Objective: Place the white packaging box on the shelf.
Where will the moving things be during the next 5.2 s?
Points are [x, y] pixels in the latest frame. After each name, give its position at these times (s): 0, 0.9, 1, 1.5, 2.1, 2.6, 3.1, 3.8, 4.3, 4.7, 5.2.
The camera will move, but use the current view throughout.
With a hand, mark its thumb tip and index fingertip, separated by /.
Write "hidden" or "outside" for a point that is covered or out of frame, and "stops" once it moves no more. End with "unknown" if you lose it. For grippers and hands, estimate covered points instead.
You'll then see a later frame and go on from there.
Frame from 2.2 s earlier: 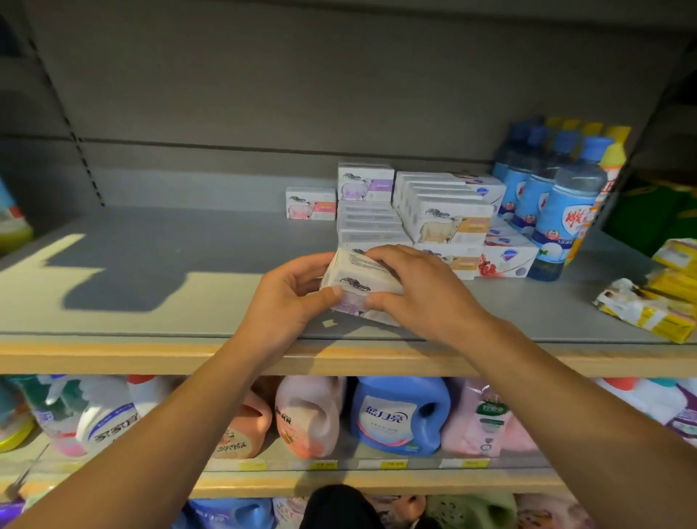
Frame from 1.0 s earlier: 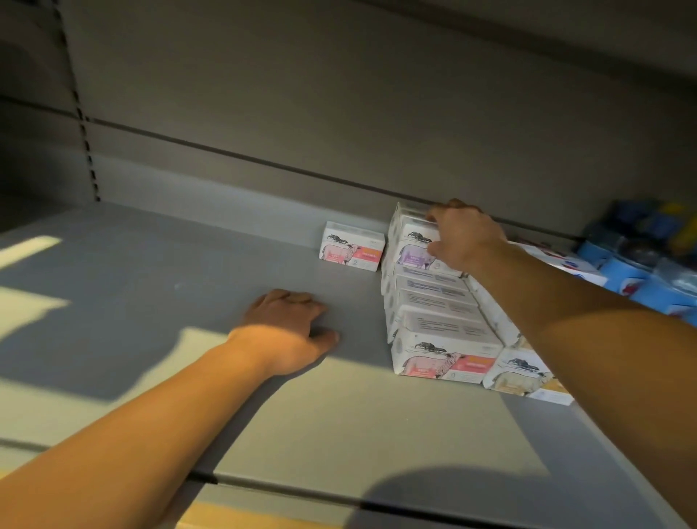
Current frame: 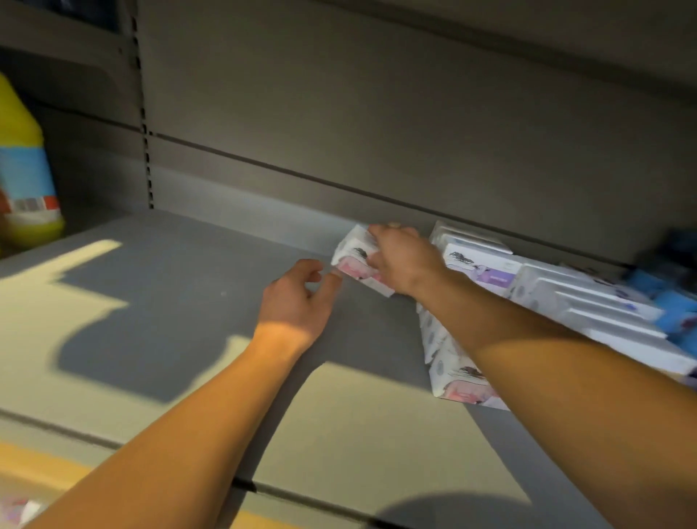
white soap box with pink label: [365, 262] [568, 480] [571, 474] [565, 486] [596, 509] [531, 357] [478, 279] [489, 286] stops
left hand: [339, 271]/[326, 267] [521, 462]/[527, 453] [516, 456]/[519, 464] [519, 427]/[516, 457] [560, 522]/[586, 463] [448, 377]/[438, 348] [394, 379]/[382, 341] [395, 378]/[387, 347] [389, 381]/[379, 375] [559, 464]/[571, 441] outside
right hand: [374, 256]/[373, 240] [628, 510]/[636, 450] outside/[648, 449] outside/[621, 473] outside/[626, 473] [550, 369]/[549, 310] [490, 268]/[486, 241] [464, 368]/[459, 322] [463, 375]/[477, 319] [679, 517]/[678, 448] outside

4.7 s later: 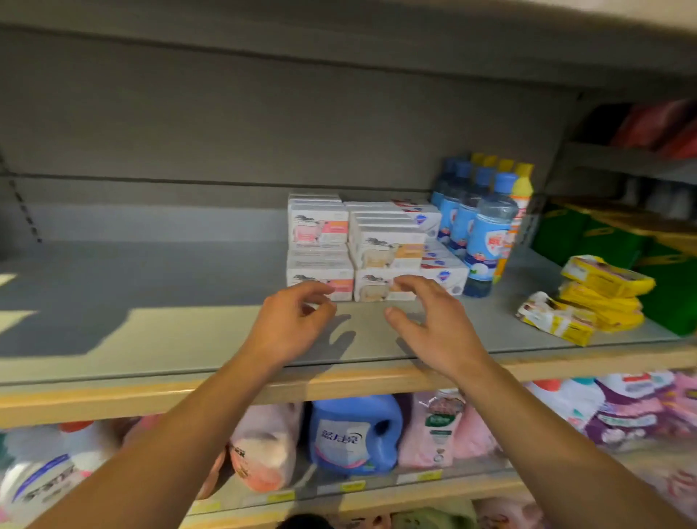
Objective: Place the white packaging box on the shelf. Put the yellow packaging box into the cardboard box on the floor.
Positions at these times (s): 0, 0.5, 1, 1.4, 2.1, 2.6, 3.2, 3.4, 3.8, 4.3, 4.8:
torn yellow and white soap pack: [556, 319] [532, 314] [520, 320] [508, 317] [492, 311] [483, 304] [488, 297] [509, 327] outside outside outside
yellow soap pack with barcode: [607, 276] [607, 276] [607, 276] [607, 276] [590, 275] [552, 305] [599, 302] [652, 384] outside outside outside
left hand: [332, 306]/[339, 293] [481, 309]/[482, 299] [497, 297]/[501, 293] [514, 318]/[513, 293] [500, 305]/[493, 286] [492, 299]/[482, 281] [498, 293]/[483, 279] [524, 328]/[511, 313] outside outside outside
right hand: [387, 309]/[394, 279] [550, 327]/[570, 306] [539, 319]/[561, 315] [529, 322]/[543, 287] [581, 282]/[616, 273] [565, 313]/[578, 286] [600, 304]/[614, 304] [654, 392]/[667, 392] outside outside outside

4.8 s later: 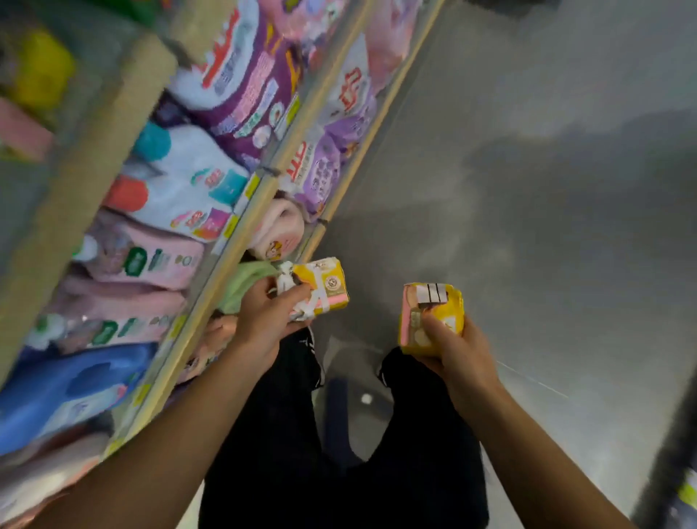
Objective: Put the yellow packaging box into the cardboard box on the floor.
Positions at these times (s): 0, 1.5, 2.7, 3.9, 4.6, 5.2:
torn yellow and white soap pack: [313, 288] outside outside outside outside hidden
yellow soap pack with barcode: [431, 317] outside outside outside outside hidden
left hand: [307, 286]/[300, 278] outside outside outside outside outside
right hand: [423, 316]/[423, 311] outside outside outside outside outside

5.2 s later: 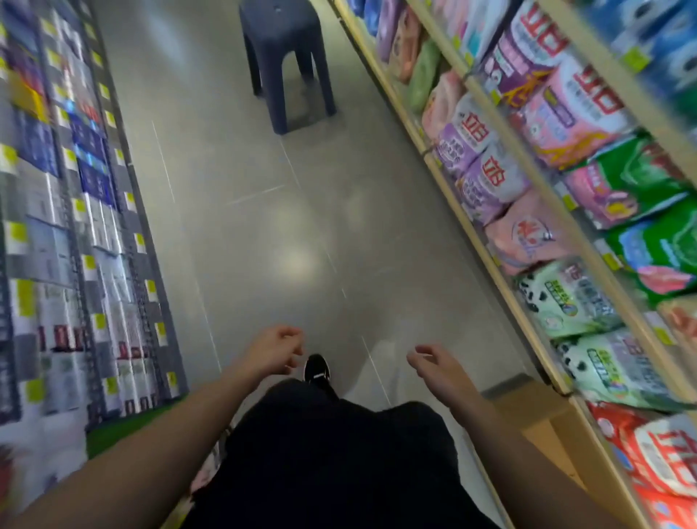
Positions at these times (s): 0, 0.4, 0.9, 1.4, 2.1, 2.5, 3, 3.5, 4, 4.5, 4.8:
torn yellow soap pack: hidden hidden hidden outside outside outside outside outside outside outside [406, 52]
torn yellow soap pack with pink flap: hidden hidden hidden outside outside outside outside outside outside [357, 64] [333, 138]
left hand: [298, 340]/[304, 340] [281, 212]/[286, 215] [301, 83]/[304, 89] outside outside outside outside outside outside [403, 8]/[407, 14] [409, 79]/[411, 85]
right hand: [408, 354]/[411, 349] [376, 228]/[378, 233] [367, 77]/[367, 83] outside outside outside outside outside outside [352, 55]/[354, 67] [334, 127]/[334, 142]

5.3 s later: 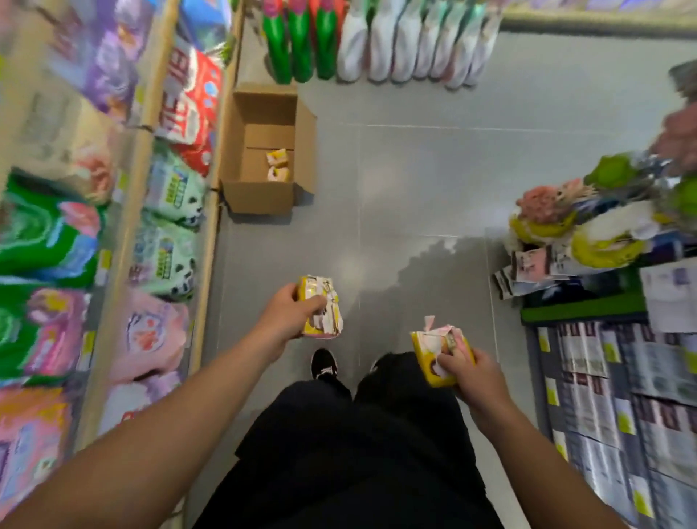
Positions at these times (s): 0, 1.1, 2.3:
torn yellow soap pack: [320, 305] [324, 2] [268, 146]
torn yellow soap pack with pink flap: [442, 354] [383, 2] [272, 128]
left hand: [323, 299]/[320, 294] [323, 23]/[322, 28] [269, 152]/[266, 159]
right hand: [436, 359]/[445, 353] [383, 0]/[388, 3] [271, 126]/[270, 126]

